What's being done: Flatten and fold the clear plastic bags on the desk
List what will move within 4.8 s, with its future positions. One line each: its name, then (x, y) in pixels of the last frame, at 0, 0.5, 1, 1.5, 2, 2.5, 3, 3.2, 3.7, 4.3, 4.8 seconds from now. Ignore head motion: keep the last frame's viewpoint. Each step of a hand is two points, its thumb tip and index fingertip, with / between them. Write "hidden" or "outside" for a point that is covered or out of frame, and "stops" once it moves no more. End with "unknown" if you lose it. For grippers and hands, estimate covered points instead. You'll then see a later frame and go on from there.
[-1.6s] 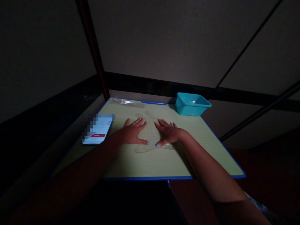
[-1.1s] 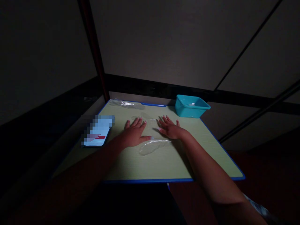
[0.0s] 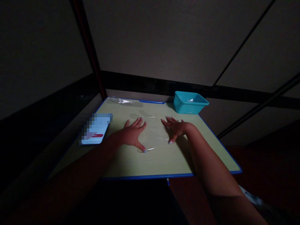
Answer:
left hand: (144, 152)/(146, 123) (148, 149)/(148, 122) (150, 143)/(147, 123) (146, 131)/(145, 121) (134, 107)/(143, 109) (150, 138)/(145, 119) (152, 143)/(149, 122) (152, 144)/(148, 121) (151, 147)/(147, 122) unknown
right hand: (170, 145)/(162, 120) (146, 136)/(147, 120) (155, 135)/(155, 118) (155, 127)/(156, 117) unknown

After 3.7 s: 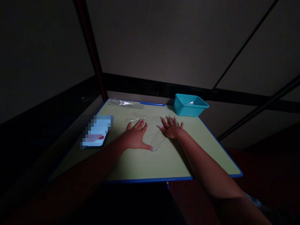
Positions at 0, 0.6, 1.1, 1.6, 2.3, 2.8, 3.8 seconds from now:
clear plastic disposable glove: (151, 131) (151, 131) (151, 131) (151, 134) (148, 140) stops
right hand: (159, 126)/(163, 118) (148, 135)/(147, 123) (158, 127)/(161, 118) (152, 134)/(158, 119) (152, 140)/(156, 121) (150, 130)/(147, 121) (147, 140)/(144, 124)

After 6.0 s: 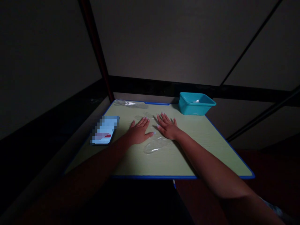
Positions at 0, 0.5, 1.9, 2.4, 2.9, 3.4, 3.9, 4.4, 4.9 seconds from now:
left hand: (153, 133)/(150, 121) (154, 133)/(151, 121) (148, 123)/(148, 118) (150, 123)/(149, 125) (155, 135)/(153, 135) (152, 129)/(149, 130) (151, 128)/(149, 129) (150, 128)/(148, 129) (148, 125)/(147, 124)
right hand: (157, 126)/(157, 116) (157, 127)/(156, 118) (153, 150)/(152, 148) (154, 144)/(153, 146) (157, 137)/(157, 135) (161, 141)/(163, 137) (171, 141)/(169, 140) (173, 138)/(171, 137) (168, 124)/(169, 125)

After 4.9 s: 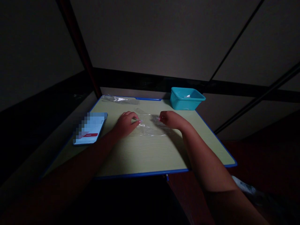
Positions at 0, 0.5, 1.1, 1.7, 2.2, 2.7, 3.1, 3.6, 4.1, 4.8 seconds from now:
left hand: (139, 121)/(138, 120) (152, 144)/(157, 132) (149, 144)/(149, 128) (149, 145)/(154, 130) (144, 149)/(144, 129) (151, 148)/(156, 131) (145, 134)/(144, 121) (146, 138)/(153, 131) (146, 134)/(147, 123) (141, 127)/(141, 117)
right hand: (159, 120)/(160, 121) (168, 133)/(164, 136) (168, 134)/(163, 136) (167, 133)/(164, 136) (167, 133)/(163, 136) (164, 132)/(163, 136) (164, 132)/(163, 137) (163, 114)/(163, 113) (152, 129)/(155, 113) (150, 131)/(152, 116)

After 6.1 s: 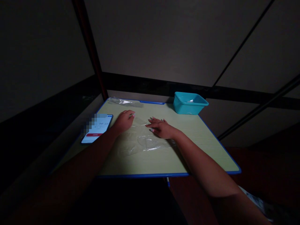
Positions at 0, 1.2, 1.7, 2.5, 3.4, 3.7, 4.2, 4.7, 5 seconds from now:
left hand: (134, 115)/(135, 113) (134, 119)/(134, 119) (136, 123)/(138, 122) (139, 117)/(139, 117) (140, 136)/(138, 118) (140, 131)/(138, 116) (138, 125)/(134, 113) (132, 120)/(130, 119) (134, 124)/(131, 120)

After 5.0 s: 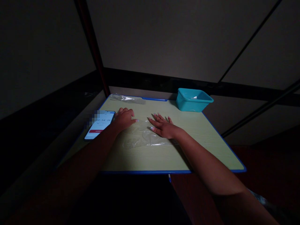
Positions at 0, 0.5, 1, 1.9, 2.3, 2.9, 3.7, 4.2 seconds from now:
clear plastic disposable glove: (145, 133) (146, 133) (146, 133) (144, 134) (145, 134) (149, 134) (154, 134) (150, 135)
left hand: (137, 120)/(133, 117) (138, 115)/(135, 117) (139, 111)/(135, 121) (136, 102)/(139, 116) (134, 100)/(138, 112) (141, 109)/(140, 116) (150, 141)/(144, 130) (139, 106)/(137, 115)

